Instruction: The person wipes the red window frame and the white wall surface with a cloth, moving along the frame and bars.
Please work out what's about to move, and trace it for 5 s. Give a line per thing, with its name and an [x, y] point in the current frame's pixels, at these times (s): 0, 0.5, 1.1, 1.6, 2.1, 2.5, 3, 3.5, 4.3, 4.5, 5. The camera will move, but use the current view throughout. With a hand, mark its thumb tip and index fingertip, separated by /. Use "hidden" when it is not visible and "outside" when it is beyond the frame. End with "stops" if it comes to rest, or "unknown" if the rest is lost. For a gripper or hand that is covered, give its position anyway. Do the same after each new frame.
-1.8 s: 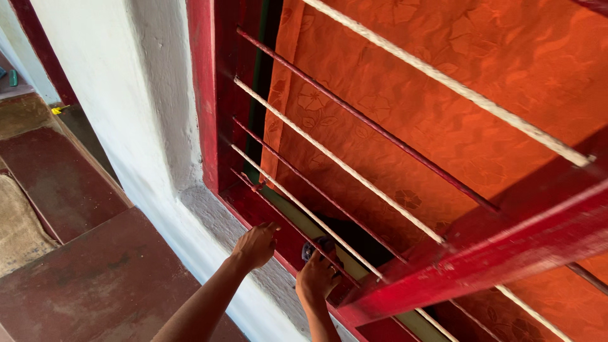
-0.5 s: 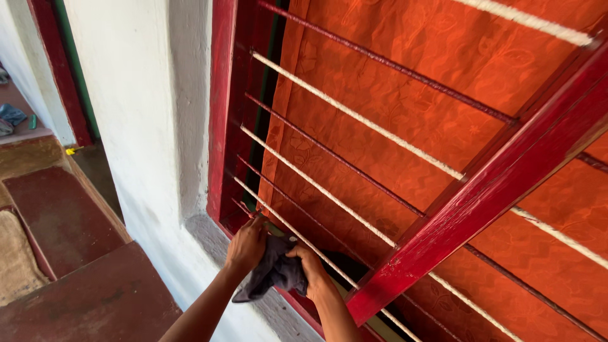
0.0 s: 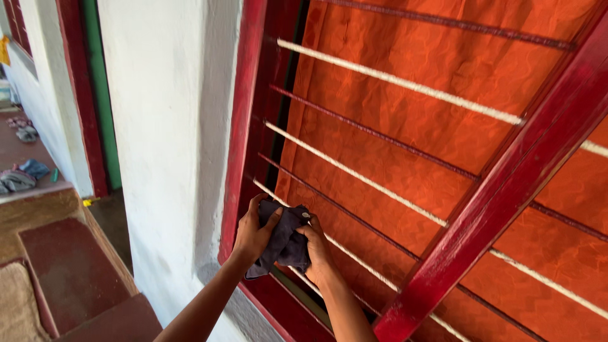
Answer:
dark blue cloth: [280, 239] [285, 172] [334, 110] [337, 14] outside outside outside outside outside outside outside
left hand: [280, 211]/[266, 194] [291, 141]/[272, 132] [340, 69]/[336, 64] outside outside outside outside outside outside outside outside
right hand: [299, 228]/[296, 215] [306, 169]/[314, 144] [323, 114]/[362, 79] [328, 13]/outside outside outside outside outside outside outside outside

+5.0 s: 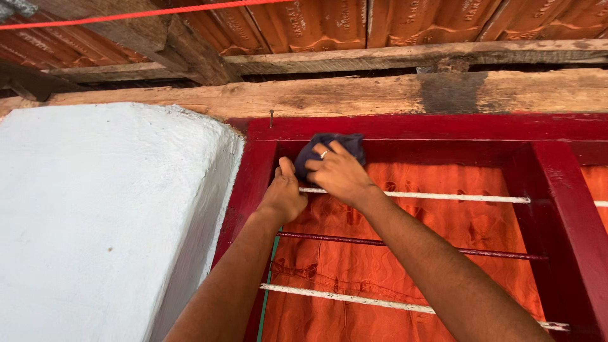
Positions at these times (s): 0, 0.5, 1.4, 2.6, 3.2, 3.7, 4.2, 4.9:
dark blue cloth: [331, 152] [354, 149] [459, 193] [526, 152] [341, 145] [396, 147] [487, 125] [464, 160]
left hand: [301, 196]/[291, 170] [301, 198]/[292, 175] [323, 214]/[316, 192] [323, 221]/[325, 187] [319, 183]/[314, 158] [337, 192]/[335, 161] [357, 191]/[362, 166] [365, 207]/[369, 176]
right hand: [321, 180]/[316, 183] [354, 176]/[347, 179] [453, 191]/[459, 186] [516, 169]/[518, 140] [335, 163]/[318, 140] [392, 166]/[379, 137] [469, 143]/[480, 120] [449, 176]/[444, 145]

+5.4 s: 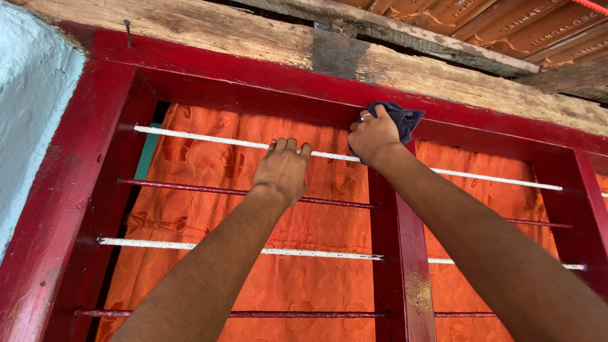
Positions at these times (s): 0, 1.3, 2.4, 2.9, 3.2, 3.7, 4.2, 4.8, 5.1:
dark blue cloth: [393, 125] [402, 172] [408, 135] [389, 123] [399, 146] [427, 235] [409, 222] [417, 224] [432, 230]
left hand: [292, 181]/[301, 147] [298, 185]/[303, 145] [301, 182]/[302, 147] [305, 185]/[298, 147] [298, 185]/[298, 148] [338, 217]/[340, 187] [341, 230]/[340, 195] stops
right hand: [362, 147]/[362, 145] [377, 203]/[376, 197] [392, 138]/[391, 131] [361, 135]/[363, 138] [382, 150]/[378, 146] [417, 256]/[405, 241] [393, 242]/[394, 244] [399, 245]/[397, 243] [419, 254]/[409, 236]

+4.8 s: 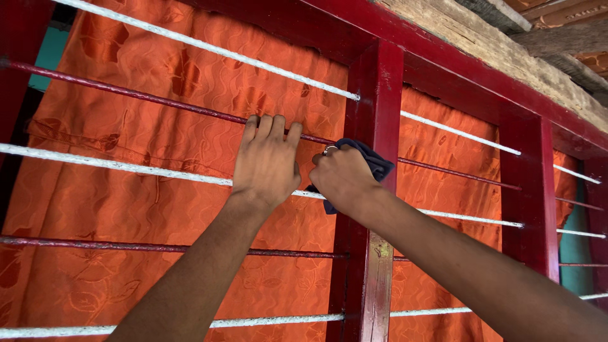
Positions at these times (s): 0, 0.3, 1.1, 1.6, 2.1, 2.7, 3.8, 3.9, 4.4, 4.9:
dark blue cloth: [359, 169] [371, 175] [369, 233] [368, 226] [349, 225] [359, 285] [340, 299] [336, 294] [347, 315] outside
left hand: [285, 162]/[291, 126] [285, 165]/[294, 126] [301, 181]/[308, 145] [293, 180]/[278, 178] [293, 187]/[275, 194] [288, 190]/[273, 194] [279, 190]/[264, 194] [277, 190]/[264, 192] [276, 195]/[264, 191] [303, 280]/[303, 244]
right hand: [339, 186]/[337, 184] [355, 196]/[349, 179] [363, 262]/[353, 249] [355, 251]/[354, 243] [334, 247]/[328, 240] [368, 325]/[364, 309] [314, 334]/[332, 319] [327, 332]/[325, 316] outside/[339, 323] outside

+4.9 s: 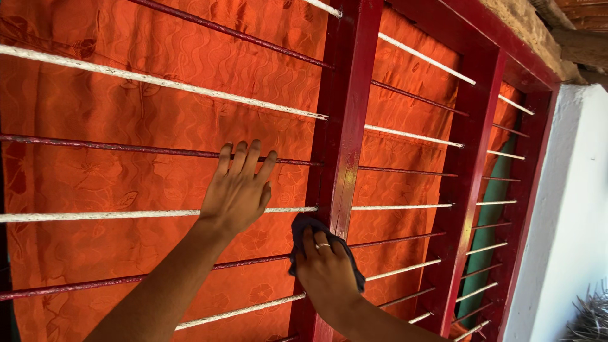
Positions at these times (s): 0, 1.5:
dark blue cloth: [323, 245] [318, 276]
right hand: [305, 268]/[308, 250] [303, 303]/[308, 282]

